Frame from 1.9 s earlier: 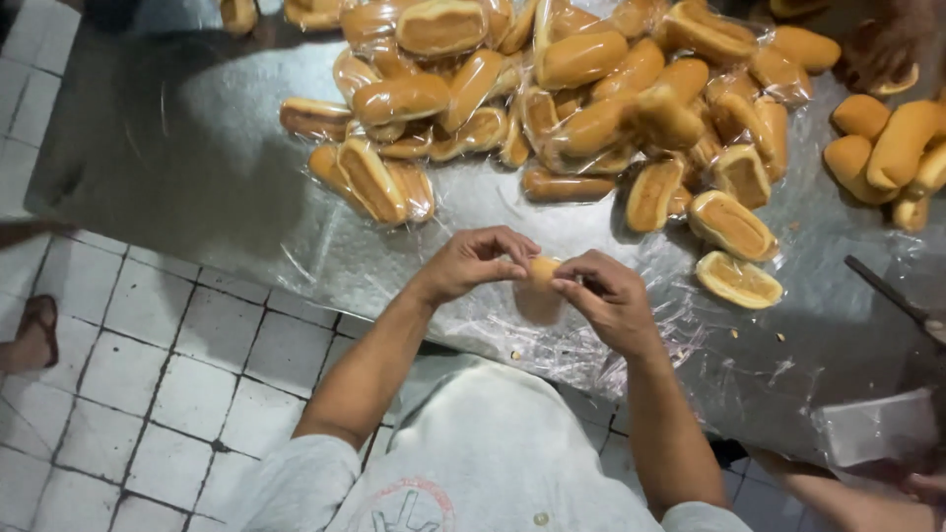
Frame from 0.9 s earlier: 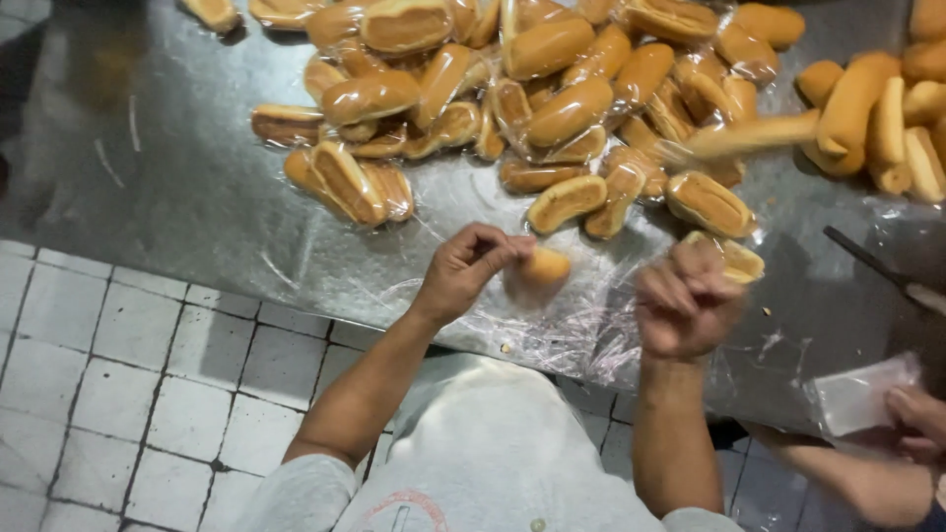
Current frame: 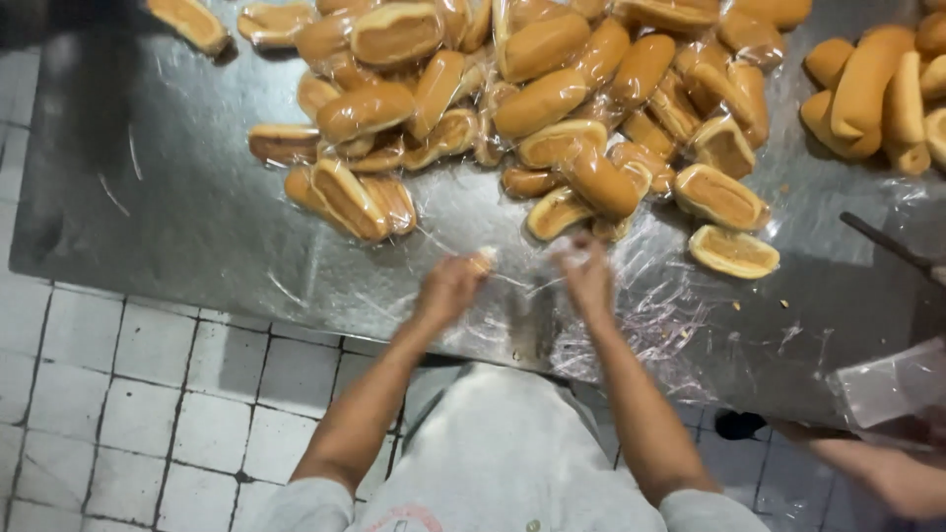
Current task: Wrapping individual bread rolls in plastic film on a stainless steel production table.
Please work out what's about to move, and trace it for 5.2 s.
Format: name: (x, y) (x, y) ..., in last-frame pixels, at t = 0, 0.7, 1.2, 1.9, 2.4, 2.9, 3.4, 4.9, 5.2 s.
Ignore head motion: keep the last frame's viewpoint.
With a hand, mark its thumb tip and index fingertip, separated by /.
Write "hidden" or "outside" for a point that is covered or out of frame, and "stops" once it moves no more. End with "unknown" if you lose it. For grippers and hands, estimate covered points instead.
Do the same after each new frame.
bread roll in clear plastic: (479, 263) (274, 49) stops
bread roll in clear plastic: (602, 180) (531, 253) (557, 260) (573, 284) (628, 286) (609, 286) (615, 273) (414, 142) (395, 135)
bread roll in clear plastic: (559, 213) (559, 213) (559, 213) (559, 213) (559, 213) (559, 213) (559, 213) (559, 211) (521, 261)
left hand: (476, 272)/(474, 250) (543, 279)/(548, 241) (559, 292)/(556, 254) (562, 298)/(563, 265) (594, 284)/(597, 274) (573, 269)/(577, 260) (584, 275)/(594, 274) (394, 193)/(365, 173) (514, 293)/(516, 233)
right hand: (545, 252)/(570, 237) (555, 253)/(567, 220) (575, 287)/(583, 288) (605, 299)/(627, 244) (631, 284)/(628, 277) (621, 278)/(628, 271) (579, 288)/(587, 278) (554, 210)/(556, 227) (540, 248)/(528, 272)

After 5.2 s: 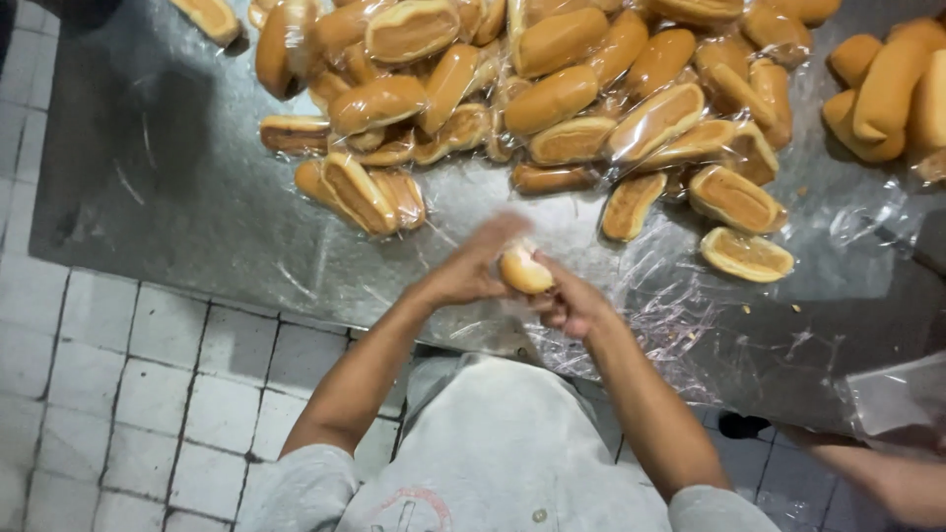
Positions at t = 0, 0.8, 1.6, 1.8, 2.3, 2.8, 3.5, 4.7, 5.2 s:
bread roll in clear plastic: (404, 150) (303, 128) (303, 128) (303, 128) hidden hidden hidden hidden hidden
bread roll in clear plastic: (526, 270) (561, 296) (623, 302) (618, 290) (615, 295) (593, 311) (490, 243) (313, 57) (313, 57)
bread roll in clear plastic: hidden hidden hidden hidden hidden (681, 179) (599, 205) (574, 283) (570, 275)
left hand: (518, 302)/(522, 243) (562, 309)/(569, 259) (588, 294)/(584, 292) (589, 295)/(585, 290) (588, 301)/(592, 291) (584, 246)/(579, 247) (480, 242)/(470, 230) (557, 298)/(554, 291) (571, 327)/(577, 303)
right hand: (546, 257)/(533, 280) (581, 293)/(582, 284) (612, 306)/(612, 303) (584, 310)/(594, 303) (577, 315)/(589, 309) (623, 305)/(617, 253) (568, 237)/(576, 227) (588, 307)/(582, 299) (560, 331)/(575, 323)

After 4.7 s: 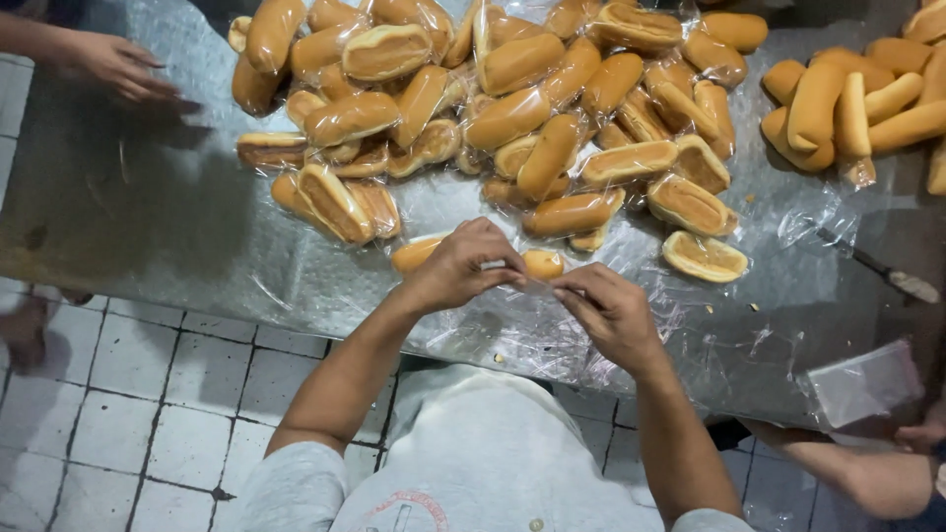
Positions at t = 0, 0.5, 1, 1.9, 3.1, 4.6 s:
bread roll in clear plastic: (538, 265) (533, 256) (528, 246) (521, 275) (532, 273) hidden
left hand: (525, 285)/(522, 278) (539, 310)/(543, 287) (533, 285)/(532, 283) (526, 285)/(529, 275) (518, 300)/(528, 259) (399, 283)/(387, 280)
right hand: (555, 293)/(549, 285) (530, 318)/(544, 311) (537, 293)/(541, 282) (528, 307)/(538, 304) (551, 284)/(563, 267) (706, 386)/(718, 363)

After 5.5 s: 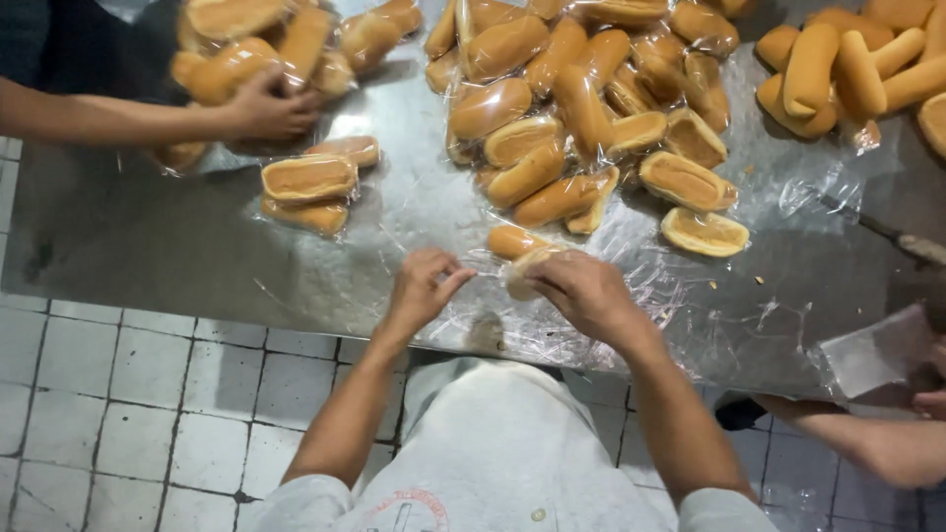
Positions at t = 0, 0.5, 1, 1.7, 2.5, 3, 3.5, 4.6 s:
bread roll in clear plastic: (529, 273) (539, 314) (474, 255) (379, 336) (439, 260) (441, 266) hidden hidden
bread roll in clear plastic: (519, 242) (519, 242) (519, 242) (519, 242) (519, 242) (519, 242) (542, 247) (460, 221)
left hand: (479, 283)/(474, 269) (528, 305)/(529, 296) (491, 271)/(491, 268) (444, 308)/(454, 283) (456, 203)/(454, 204) (444, 282)/(440, 260) (526, 279)/(533, 242) (461, 249)/(462, 236)
right hand: (529, 286)/(531, 281) (566, 305)/(556, 295) (594, 311)/(601, 304) (439, 325)/(446, 311) (505, 224)/(505, 224) (520, 291)/(513, 289) (624, 407)/(629, 410) (503, 255)/(501, 248)

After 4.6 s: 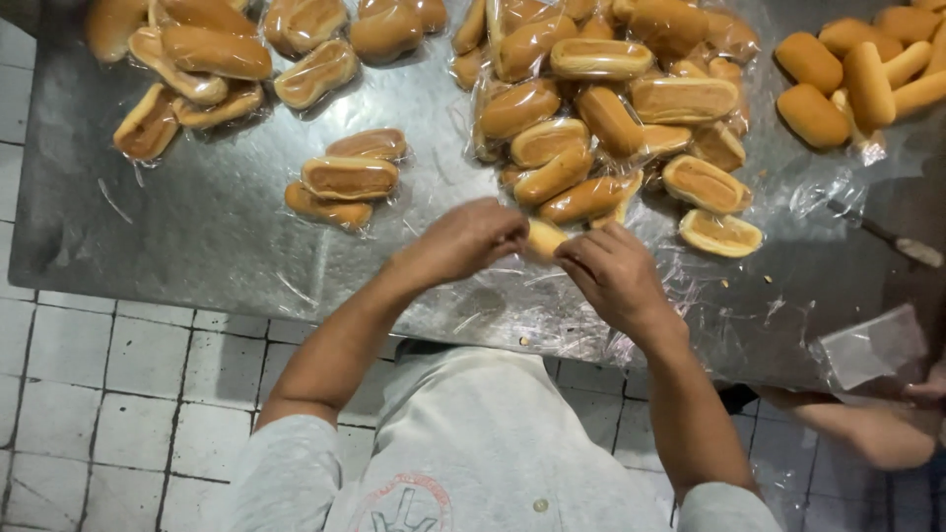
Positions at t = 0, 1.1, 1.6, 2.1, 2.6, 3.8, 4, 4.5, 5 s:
bread roll in clear plastic: (542, 239) (529, 260) (511, 253) (503, 251) hidden hidden hidden hidden hidden
bread roll in clear plastic: (553, 174) (553, 174) (553, 174) (553, 174) (521, 172) (520, 269) (512, 289) (515, 251) (514, 251)
left hand: (520, 259)/(523, 247) (528, 264)/(526, 253) (524, 199)/(521, 196) (485, 283)/(491, 265) (466, 241)/(452, 221) (521, 284)/(523, 277) (513, 292)/(519, 276) (506, 272)/(504, 263) (515, 267)/(518, 255)
right hand: (560, 266)/(559, 259) (546, 282)/(552, 279) (567, 220)/(566, 217) (524, 265)/(527, 261) (534, 217)/(546, 196) (518, 295)/(523, 284) (504, 311)/(513, 309) (523, 263)/(532, 260) (514, 284)/(523, 274)

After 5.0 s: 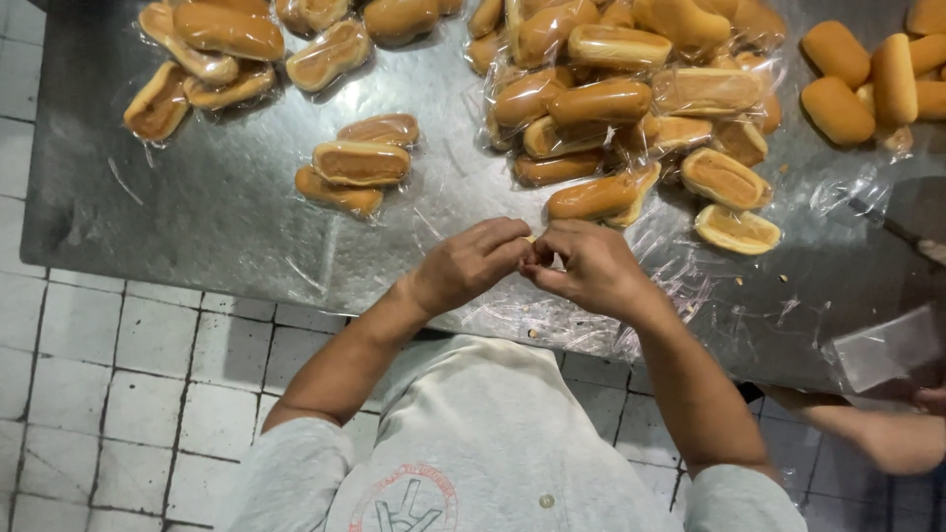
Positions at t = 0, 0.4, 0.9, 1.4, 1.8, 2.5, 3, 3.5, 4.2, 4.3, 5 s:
bread roll in clear plastic: (531, 242) (565, 245) (535, 204) (490, 218) (403, 64) stops
bread roll in clear plastic: (596, 198) (596, 198) (596, 198) (598, 193) (500, 230) (560, 241) (567, 255) (559, 233) (564, 247) (559, 252) (525, 237)
left hand: (530, 258)/(532, 246) (541, 217)/(535, 213) (518, 221)/(516, 217) (489, 220)/(477, 209) (520, 226)/(503, 209) (544, 248)/(543, 237) (532, 259)/(534, 248) (544, 234)/(541, 235) (552, 215)/(550, 210) (563, 208)/(562, 204) (516, 285)/(526, 259)
right hand: (527, 275)/(537, 265) (703, 254)/(689, 219) (556, 233)/(563, 231) (572, 244)/(577, 219) (537, 263)/(543, 240) (570, 246)/(576, 236) (574, 254)/(581, 252) (585, 263)/(590, 254) (703, 240)/(697, 233) (625, 238)/(618, 213) (551, 261)/(552, 265)

